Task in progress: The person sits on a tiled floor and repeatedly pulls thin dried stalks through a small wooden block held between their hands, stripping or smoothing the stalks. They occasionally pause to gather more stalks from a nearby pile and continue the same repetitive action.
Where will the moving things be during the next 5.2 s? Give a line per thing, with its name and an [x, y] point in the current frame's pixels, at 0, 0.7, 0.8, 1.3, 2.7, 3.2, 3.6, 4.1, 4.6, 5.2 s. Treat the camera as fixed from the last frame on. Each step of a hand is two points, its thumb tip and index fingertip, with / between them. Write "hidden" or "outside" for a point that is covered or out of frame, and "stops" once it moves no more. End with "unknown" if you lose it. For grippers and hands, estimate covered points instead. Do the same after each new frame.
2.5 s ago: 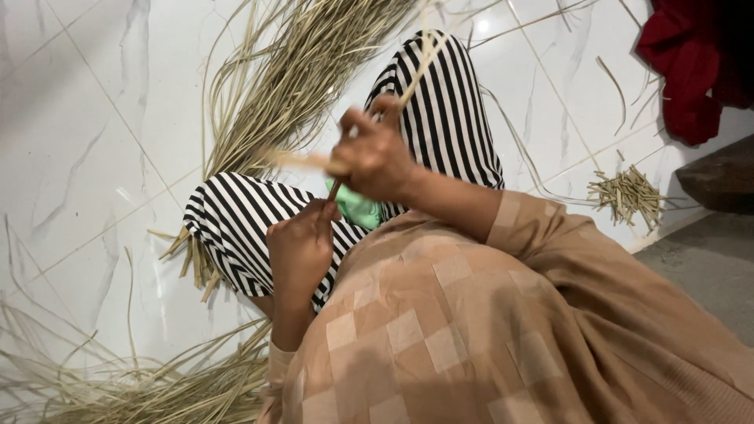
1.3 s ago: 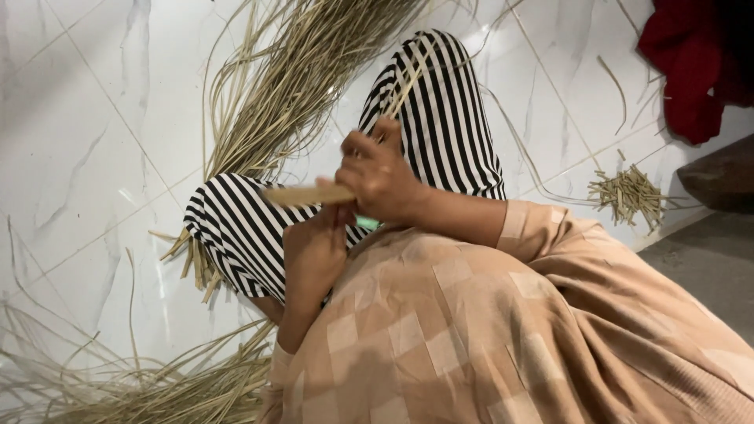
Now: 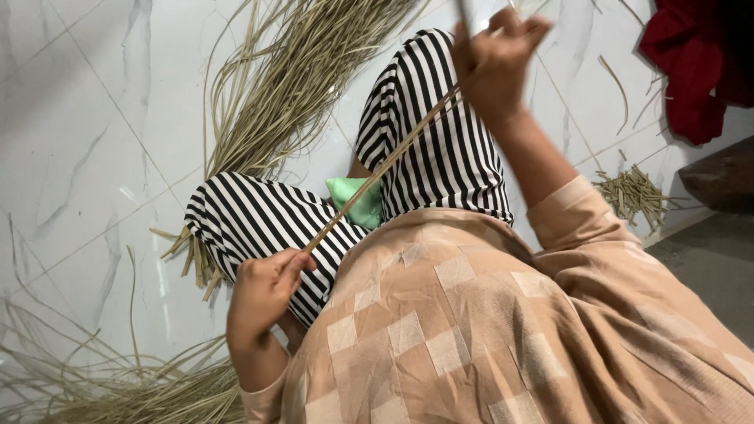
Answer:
flat wooden scraper stick: [465, 24] [344, 183] [360, 149] [441, 55] hidden [341, 231] [510, 16] [353, 160] [412, 90] [439, 49]
few thin dried stalks: [383, 168] [388, 116] [375, 170] [379, 167] [359, 162] [398, 107] [393, 160] [366, 202] [378, 170] [367, 160]
left hand: [302, 257]/[312, 269] [330, 245]/[331, 257] [324, 252]/[328, 267] [311, 250]/[319, 265] [267, 287]/[284, 297] [321, 250]/[323, 273] [289, 274]/[302, 296] [332, 248]/[337, 270] [296, 271]/[308, 290] [291, 258]/[305, 273]
right hand: [459, 23]/[467, 53] [339, 168]/[355, 169] [354, 137]/[365, 140] [415, 63]/[439, 57] outside/[531, 21] [330, 205]/[330, 198] [498, 6]/[502, 47] [361, 152]/[371, 178] [396, 76]/[387, 72] [421, 47]/[449, 21]

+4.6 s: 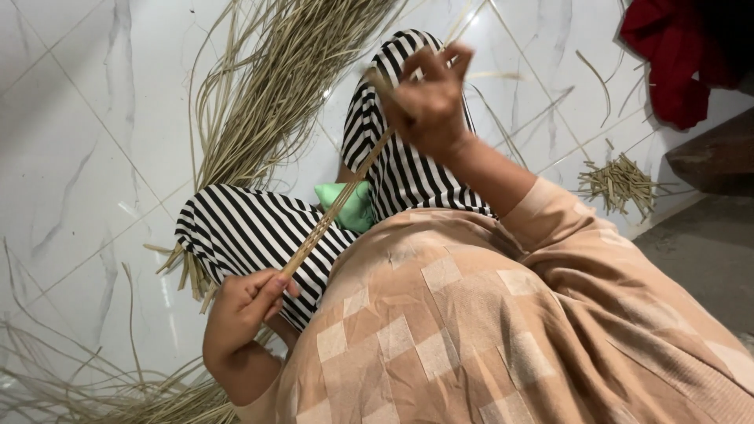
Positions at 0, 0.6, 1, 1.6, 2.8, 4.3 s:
flat wooden scraper stick: [389, 93] [416, 49] [316, 234] [443, 21] [480, 5] [526, 2]
few thin dried stalks: [359, 174] [350, 165] [373, 117] [351, 173] [369, 165] [374, 177]
left hand: [283, 279]/[297, 297] [279, 267]/[295, 281] [312, 260]/[315, 278] [266, 282]/[286, 301] [260, 300]/[277, 315] [237, 318]/[249, 339]
right hand: [371, 80]/[362, 76] [399, 48]/[423, 20] [306, 212]/[316, 206] [437, 16]/[440, 48] outside/[481, 26] outside/[525, 32]

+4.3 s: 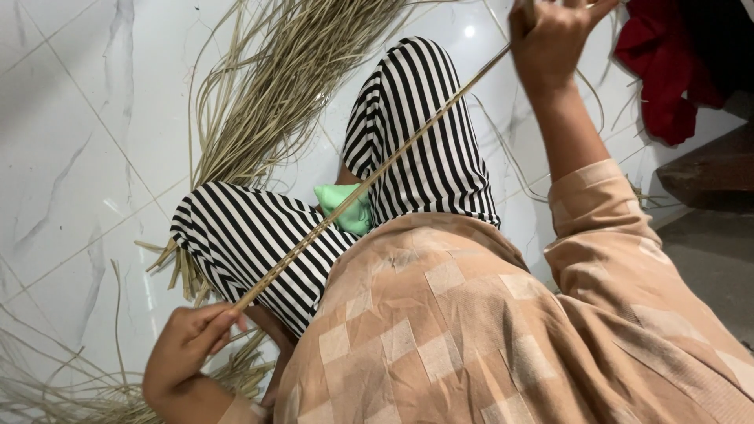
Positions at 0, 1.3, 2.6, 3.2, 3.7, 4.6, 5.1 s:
flat wooden scraper stick: [529, 12] [472, 37] [354, 159] [321, 209] [294, 249] [501, 5] [256, 251]
few thin dried stalks: [377, 174] [366, 172] [331, 213] [355, 161] [356, 140] [360, 180] [374, 122]
left hand: [234, 313]/[245, 334] [263, 294]/[279, 316] [290, 292]/[303, 300] [302, 252]/[316, 264] [335, 251]/[327, 247] [274, 290]/[290, 303] [323, 235]/[320, 223]
right hand: outside/[527, 40] [462, 34]/[460, 35] [362, 102]/[305, 106] [431, 60]/[439, 86] [301, 224]/[327, 224] outside [304, 237]/[311, 219]

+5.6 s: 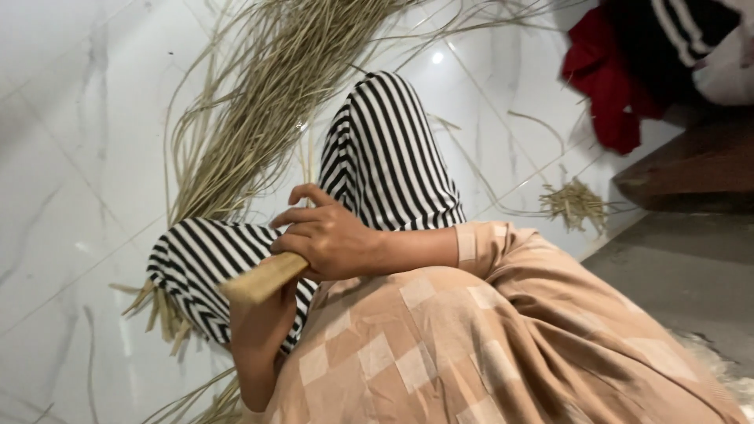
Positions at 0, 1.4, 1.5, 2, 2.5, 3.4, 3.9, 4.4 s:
flat wooden scraper stick: [266, 277] [473, 49] outside outside [291, 227] outside [569, 24] [288, 199]
few thin dried stalks: [307, 165] [380, 179] [394, 178] [415, 159] [372, 145] [411, 163] [364, 167] [373, 116]
left hand: [299, 269]/[298, 282] [315, 269]/[319, 285] [302, 280]/[310, 296] [234, 313]/[237, 335] [318, 236]/[313, 260] [300, 257]/[308, 270] [281, 232]/[286, 219] [306, 217]/[311, 226]
right hand: [274, 255]/[278, 250] [454, 57]/[457, 76] [507, 24]/[516, 57] outside [295, 239]/[308, 225] [543, 23]/[534, 52] [613, 49]/[539, 33] [294, 209]/[321, 203]

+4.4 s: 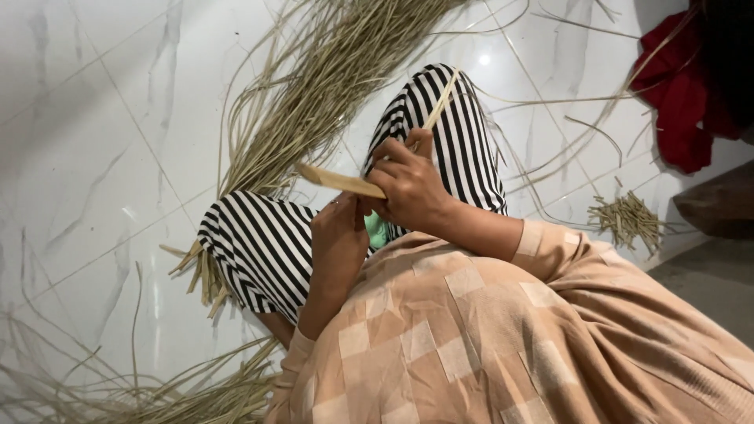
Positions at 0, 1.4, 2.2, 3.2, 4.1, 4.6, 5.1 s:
flat wooden scraper stick: [344, 183] [377, 174] [539, 46] [544, 47] [384, 178] [492, 48] [476, 50]
few thin dried stalks: [438, 108] [427, 122] [393, 198] [405, 172] [386, 216] [400, 193] [382, 177]
left hand: [359, 202]/[363, 211] [353, 245]/[352, 258] [263, 294]/[272, 302] [261, 279]/[272, 284] [349, 254]/[354, 261] [303, 291]/[310, 302] [290, 273]/[300, 278]
right hand: [350, 192]/[374, 190] [376, 158]/[395, 177] [533, 26]/[537, 66] [547, 30]/[568, 16] [382, 157]/[392, 156] [485, 35]/[488, 71] [532, 19]/[522, 39]

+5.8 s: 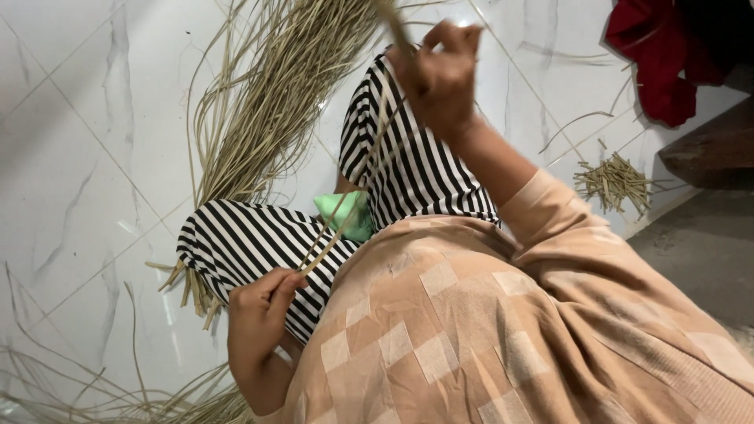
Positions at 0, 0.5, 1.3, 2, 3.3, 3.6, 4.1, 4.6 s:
flat wooden scraper stick: [398, 33] [383, 48] [358, 71] [278, 232] [320, 233] [372, 110] [477, 5] [286, 230]
few thin dried stalks: [359, 183] [354, 165] [335, 184] [351, 118] [357, 115] [339, 199] [317, 154] [348, 118]
left hand: [297, 276]/[308, 285] [262, 284]/[273, 289] [245, 289]/[257, 292] [302, 246]/[299, 241] [301, 257]/[303, 260] [268, 271]/[279, 275] [197, 295]/[210, 295] [305, 234]/[298, 239]

